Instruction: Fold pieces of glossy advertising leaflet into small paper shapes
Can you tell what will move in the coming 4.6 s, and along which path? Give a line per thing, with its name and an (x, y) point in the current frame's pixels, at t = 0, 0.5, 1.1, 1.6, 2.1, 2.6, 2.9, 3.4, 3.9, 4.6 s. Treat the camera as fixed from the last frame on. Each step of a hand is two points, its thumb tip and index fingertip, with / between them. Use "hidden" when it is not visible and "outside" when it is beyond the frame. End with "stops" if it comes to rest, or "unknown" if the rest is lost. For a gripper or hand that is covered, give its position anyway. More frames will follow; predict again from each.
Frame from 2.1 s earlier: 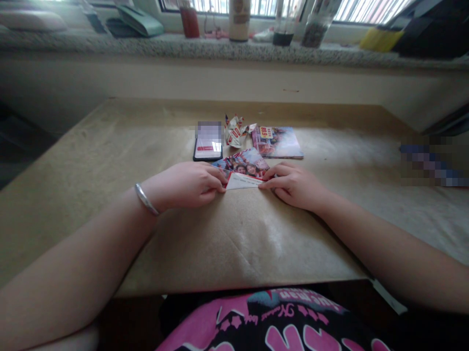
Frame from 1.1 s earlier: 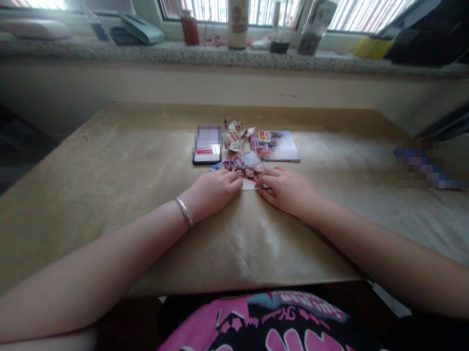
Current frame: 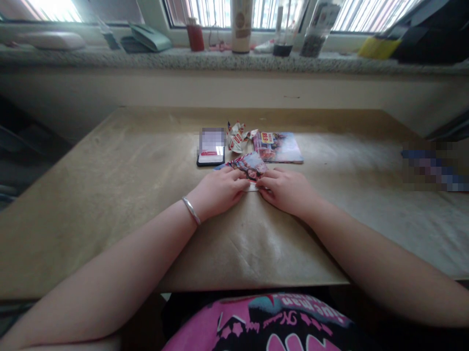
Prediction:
partly folded glossy leaflet piece: (249, 170) (251, 170) (251, 170) (255, 173) (256, 173) (257, 174) (257, 175) (254, 173) (256, 178) (253, 181)
left hand: (245, 191)/(248, 188) (247, 184)/(244, 186) (248, 184)/(247, 185) (249, 182)/(247, 184) (249, 184)/(248, 186) (247, 186)/(248, 187) (248, 186)/(249, 188) (252, 189)/(251, 191) (251, 195)/(250, 198) (240, 193)/(238, 195)
right hand: (261, 189)/(258, 188) (262, 185)/(261, 186) (262, 187)/(261, 189) (274, 183)/(276, 185) (290, 178)/(290, 180) (294, 183)/(292, 184) (287, 183)/(290, 184) (262, 191)/(268, 193) (269, 195)/(275, 198) (272, 198)/(278, 199)

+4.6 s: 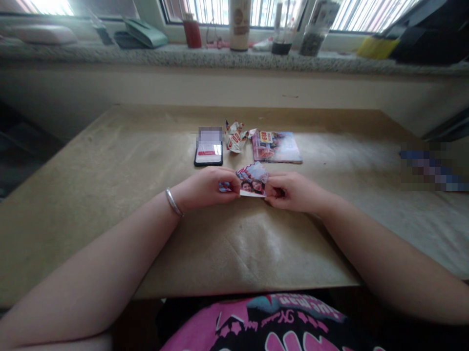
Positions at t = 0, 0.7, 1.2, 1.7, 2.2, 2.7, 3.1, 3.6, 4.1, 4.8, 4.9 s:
partly folded glossy leaflet piece: (252, 181) (252, 182) (258, 190) (259, 188) (267, 175) (263, 178) (259, 178) (257, 177) (264, 178) (267, 182) (267, 183)
left hand: (238, 194)/(237, 196) (231, 193)/(235, 194) (225, 182)/(227, 185) (230, 183)/(233, 182) (239, 193)/(246, 188) (245, 202)/(250, 190) (243, 194)/(242, 191) (239, 191)/(236, 190) (240, 196)/(249, 191) (239, 192)/(250, 188) (239, 193)/(248, 191)
right hand: (271, 199)/(278, 200) (267, 198)/(271, 200) (277, 174)/(274, 169) (281, 181)/(286, 176) (286, 182)/(294, 172) (279, 189)/(272, 179) (271, 198)/(264, 188) (274, 197)/(262, 192) (272, 190)/(273, 196) (271, 183)/(274, 187) (270, 184)/(273, 187)

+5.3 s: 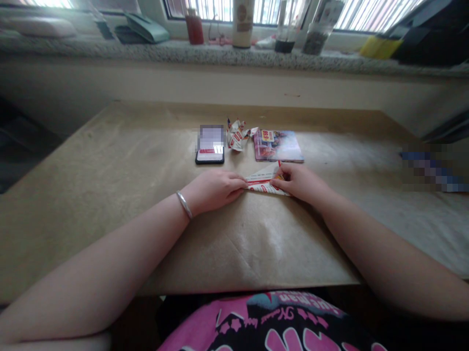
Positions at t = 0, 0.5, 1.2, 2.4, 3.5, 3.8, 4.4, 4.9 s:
left hand: (242, 190)/(248, 189) (246, 197)/(257, 190) (246, 195)/(260, 189) (248, 192)/(250, 191) (245, 192)/(243, 191) (244, 191)/(241, 192) (237, 190)/(233, 192) (247, 198)/(255, 190)
right hand: (271, 182)/(279, 184) (281, 182)/(288, 184) (262, 184)/(267, 186) (264, 182)/(267, 183) (265, 181)/(268, 184) stops

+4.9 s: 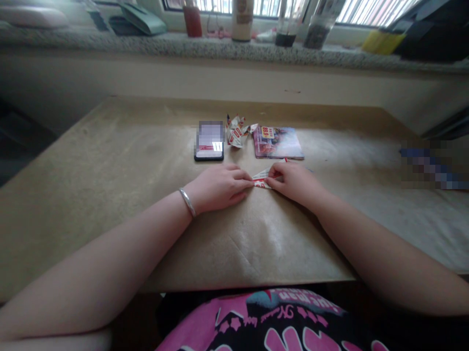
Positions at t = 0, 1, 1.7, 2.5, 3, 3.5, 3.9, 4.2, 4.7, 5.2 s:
partly folded glossy leaflet piece: (265, 179) (282, 177) (271, 173) (266, 166) (264, 167) stops
left hand: (247, 195)/(255, 187) (248, 196)/(259, 186) (247, 194)/(254, 190) (249, 190)/(253, 188) (248, 190)/(254, 185) (243, 192)/(246, 192) (241, 192)/(243, 193) (239, 193)/(239, 195) (245, 194)/(253, 187) (249, 198)/(256, 187)
right hand: (267, 179)/(271, 181) (290, 164)/(285, 164) (285, 154)/(285, 152) (278, 150)/(276, 150) (270, 165)/(271, 163) (270, 170)/(279, 173) stops

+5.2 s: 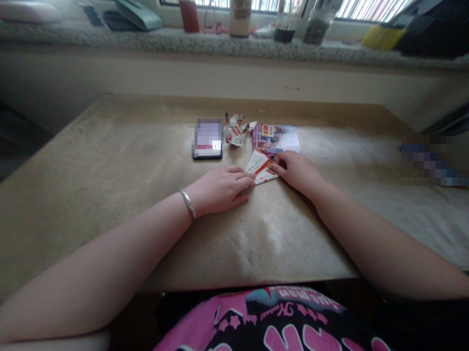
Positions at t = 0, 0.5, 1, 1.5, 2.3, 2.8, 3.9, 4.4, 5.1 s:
left hand: (248, 196)/(255, 186) (250, 197)/(258, 185) (248, 197)/(258, 184) (243, 197)/(253, 191) (235, 196)/(237, 199) (235, 195)/(239, 199) (231, 201)/(240, 194) (233, 202)/(243, 193) (235, 199)/(239, 198)
right hand: (270, 166)/(275, 170) (271, 165)/(276, 167) (266, 182)/(262, 186) (263, 183)/(254, 187) (261, 188)/(252, 188) (258, 192)/(244, 192) (268, 168)/(278, 173) stops

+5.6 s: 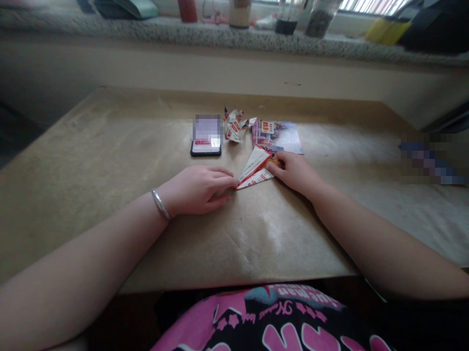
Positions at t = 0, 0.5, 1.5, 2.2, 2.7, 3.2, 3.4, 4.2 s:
left hand: (229, 197)/(237, 192) (229, 197)/(233, 196) (236, 195)/(242, 194) (252, 183)/(253, 177) (252, 187)/(259, 174) stops
right hand: (267, 166)/(277, 170) (267, 165)/(277, 170) (267, 164)/(276, 167) (265, 163)/(270, 165) (266, 163)/(268, 162) (270, 172)/(264, 174) (268, 187)/(254, 188) (281, 177)/(265, 180)

